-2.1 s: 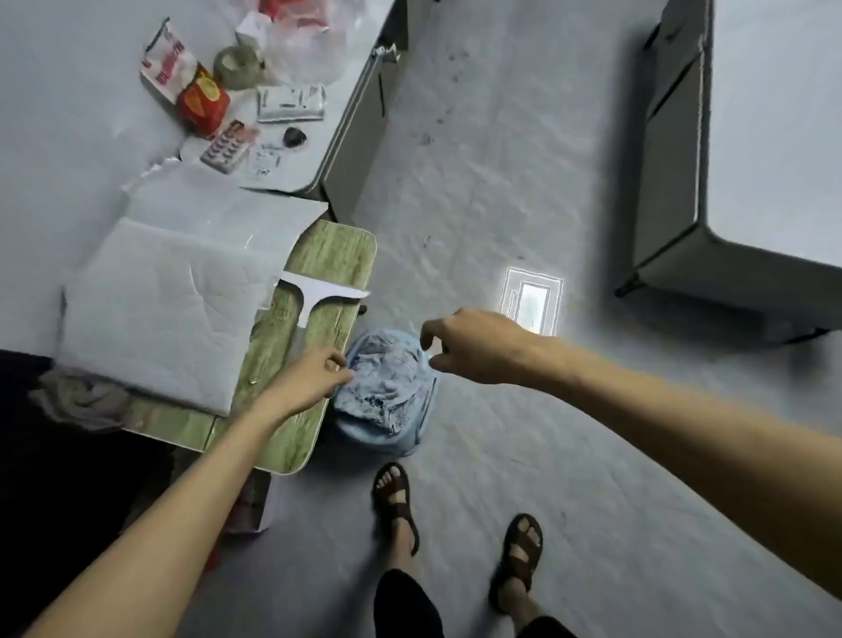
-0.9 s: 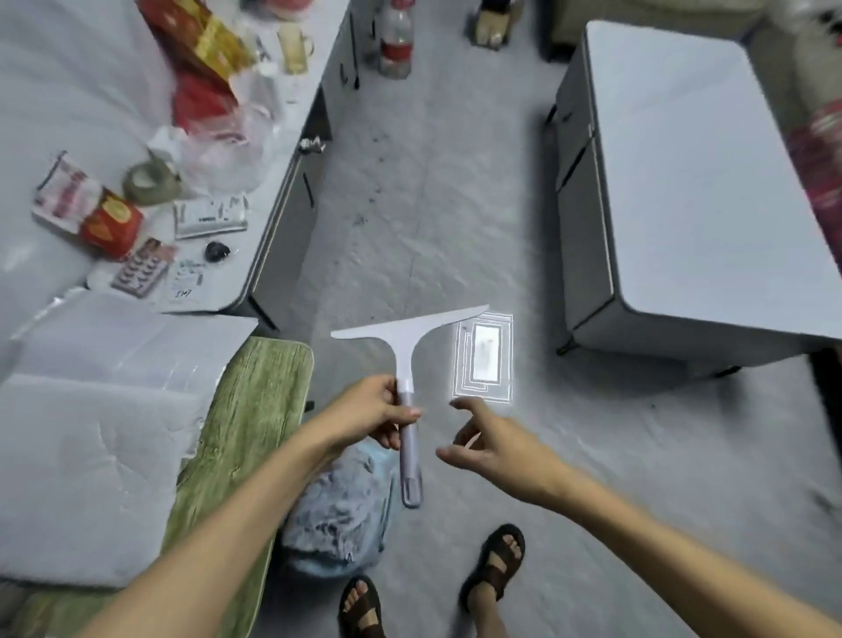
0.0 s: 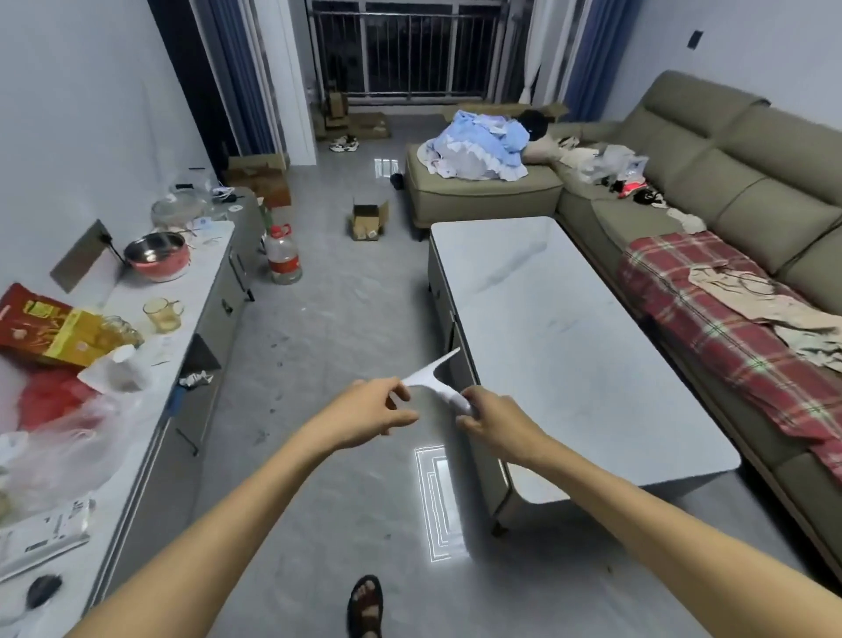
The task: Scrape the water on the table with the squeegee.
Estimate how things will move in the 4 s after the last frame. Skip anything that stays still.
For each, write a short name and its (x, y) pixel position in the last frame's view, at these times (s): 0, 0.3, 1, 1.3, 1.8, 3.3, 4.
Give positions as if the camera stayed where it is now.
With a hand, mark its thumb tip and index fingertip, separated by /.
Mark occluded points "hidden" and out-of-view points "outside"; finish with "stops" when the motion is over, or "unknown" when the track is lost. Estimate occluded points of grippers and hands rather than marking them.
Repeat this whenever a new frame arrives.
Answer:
white squeegee: (439, 387) (467, 278) (470, 165) (473, 153) (500, 152) (533, 201) (546, 201)
left hand: (415, 409)/(406, 399) (429, 289)/(425, 284) (448, 171)/(446, 173) (450, 160)/(451, 163) (474, 156)/(480, 161) (497, 220)/(502, 222) (495, 218)/(500, 221)
right hand: (465, 411)/(468, 404) (490, 303)/(495, 306) (481, 179)/(485, 181) (483, 172)/(484, 172) (505, 165)/(504, 173) (530, 216)/(536, 215) (545, 217)/(547, 219)

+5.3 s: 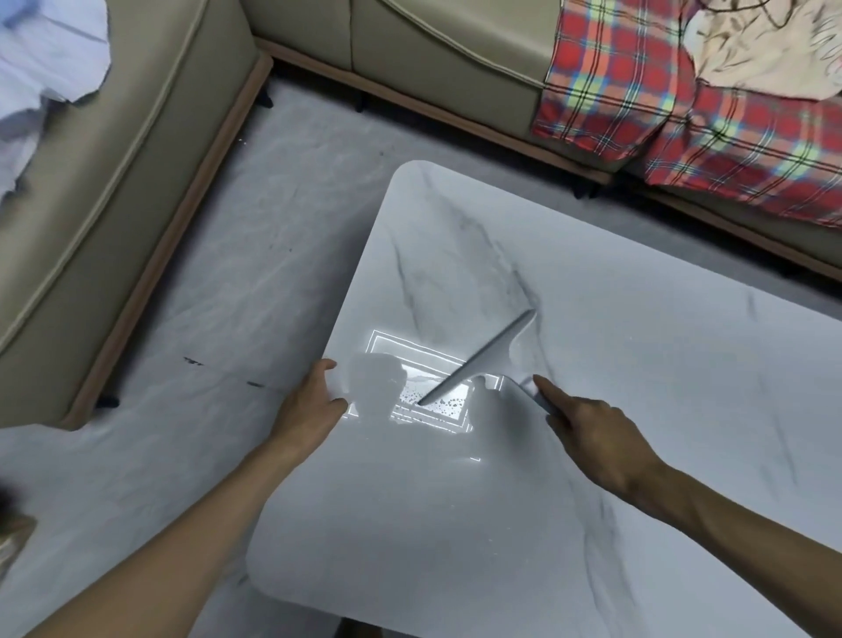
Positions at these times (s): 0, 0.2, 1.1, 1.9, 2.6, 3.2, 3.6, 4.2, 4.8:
white squeegee: (503, 371) (487, 364) (516, 430) (482, 448) (336, 587) (338, 606) (441, 522) (362, 629) (554, 573)
left hand: (339, 401)/(334, 362) (328, 410)/(319, 374) (337, 428)/(332, 383) (316, 449)/(314, 409) (253, 561)/(238, 530) (277, 583)/(257, 524) (293, 564)/(269, 518) (290, 552)/(269, 514) (378, 570)/(377, 542)
right hand: (552, 413)/(535, 373) (529, 403)/(513, 364) (568, 455)/(540, 419) (543, 464)/(512, 434) (383, 572)/(341, 561) (394, 591)/(356, 571) (496, 534)/(463, 507) (415, 629)/(378, 603) (651, 597)/(588, 566)

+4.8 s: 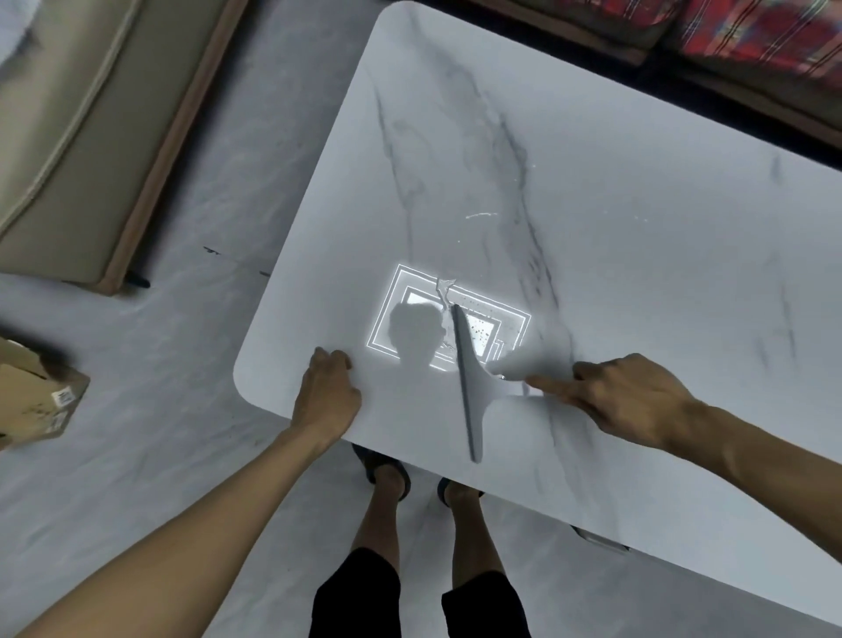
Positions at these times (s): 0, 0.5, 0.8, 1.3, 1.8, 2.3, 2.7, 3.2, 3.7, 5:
white squeegee: (503, 388) (451, 433) (543, 382) (420, 465) (502, 310) (600, 239) (574, 38) (615, 168) (654, 103) (611, 239)
left hand: (344, 384)/(346, 365) (356, 388)/(361, 372) (363, 390)/(362, 368) (321, 384)/(323, 360) (369, 361)/(374, 345) (424, 273)/(420, 284) (432, 243)/(422, 242) (446, 232)/(431, 217) (441, 242)/(430, 227) (447, 294)/(433, 286)
right hand: (594, 411)/(533, 379) (515, 412)/(471, 410) (607, 365)/(554, 365) (468, 426)/(423, 430) (548, 313)/(519, 300) (658, 247)/(637, 248) (584, 63)/(582, 60) (649, 193)/(636, 185) (662, 150)/(656, 144) (669, 266)/(639, 235)

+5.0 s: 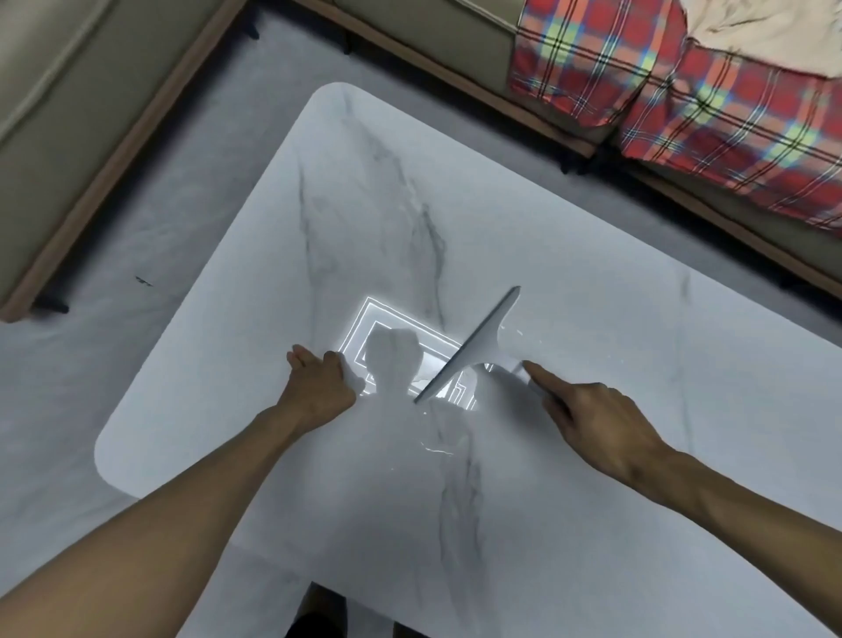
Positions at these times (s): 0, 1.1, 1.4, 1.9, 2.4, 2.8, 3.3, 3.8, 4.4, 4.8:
white squeegee: (500, 357) (546, 326) (573, 242) (622, 296) (630, 344) (640, 259) (576, 376) (590, 440) (316, 564) (469, 527)
left hand: (338, 386)/(330, 371) (365, 381)/(357, 372) (409, 386)/(396, 352) (422, 382)/(405, 345) (428, 383)/(408, 350) (424, 381)/(403, 350) (412, 392)/(393, 369) (383, 433)/(369, 440) (253, 495)/(252, 508) (322, 523)/(325, 503)
right hand: (550, 395)/(527, 357) (595, 348)/(582, 319) (580, 268)/(561, 270) (654, 318)/(643, 321) (635, 389)/(643, 363) (642, 282)/(634, 290) (618, 422)/(604, 389) (639, 489)/(625, 450) (361, 574)/(342, 536) (521, 560)/(499, 520)

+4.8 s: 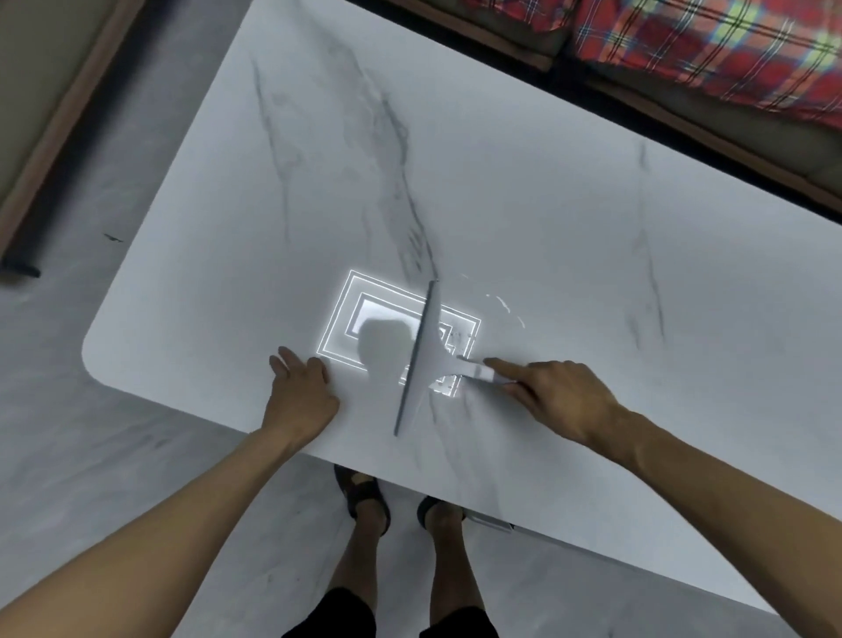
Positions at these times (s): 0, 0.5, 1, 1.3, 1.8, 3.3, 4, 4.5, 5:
white squeegee: (454, 366) (450, 405) (478, 452) (567, 448) (466, 460) (585, 351) (688, 166) (659, 208) (735, 150)
left hand: (317, 397)/(319, 383) (304, 390)/(307, 382) (340, 423)/(340, 413) (350, 430)/(346, 411) (344, 430)/(348, 409) (415, 371)/(413, 355) (500, 303)/(496, 288) (518, 284)/(508, 265) (524, 283)/(507, 261)
right hand: (504, 383)/(481, 357) (494, 426)/(469, 397) (531, 460)/(504, 434) (621, 457)/(590, 430) (506, 453)/(477, 438) (644, 368)/(621, 354) (702, 193)/(694, 180) (677, 259)/(669, 229) (739, 173)/(728, 174)

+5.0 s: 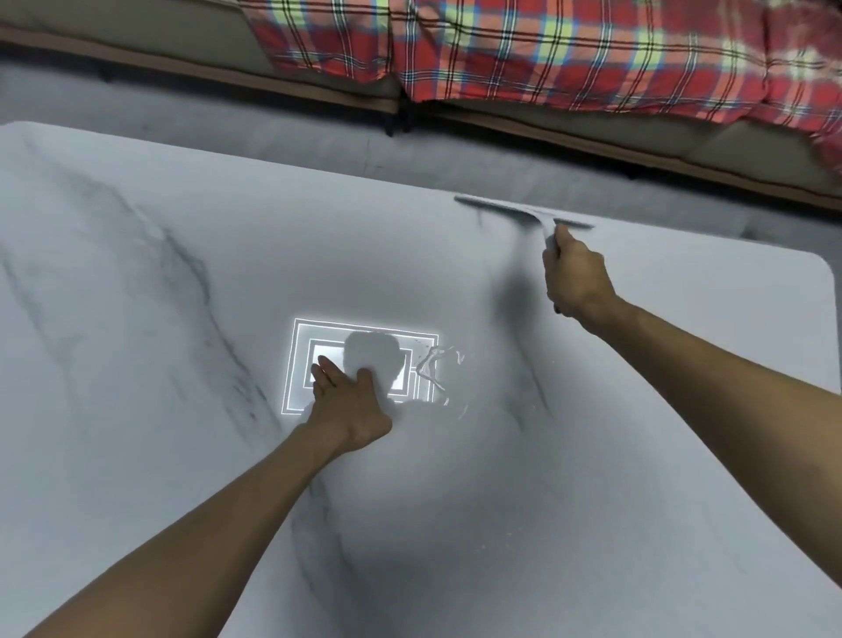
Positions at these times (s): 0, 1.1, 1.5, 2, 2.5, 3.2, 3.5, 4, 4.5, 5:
white squeegee: (545, 221) (561, 367) (517, 247) (550, 415) (564, 327) (535, 253) (485, 326) (568, 511) outside outside
left hand: (367, 409)/(354, 377) (423, 469)/(399, 431) (415, 470)/(396, 433) (416, 474)/(400, 462) (403, 518)/(376, 484) (410, 512)/(379, 482) (402, 523)/(384, 495) (386, 618)/(376, 603) outside outside
right hand: (554, 248)/(548, 245) (575, 405)/(567, 354) (515, 288)/(511, 254) (601, 449)/(570, 408) (581, 367)/(572, 330) (548, 274)/(538, 273) (511, 373)/(498, 331) (632, 547)/(598, 505) outside (476, 637)/(450, 606)

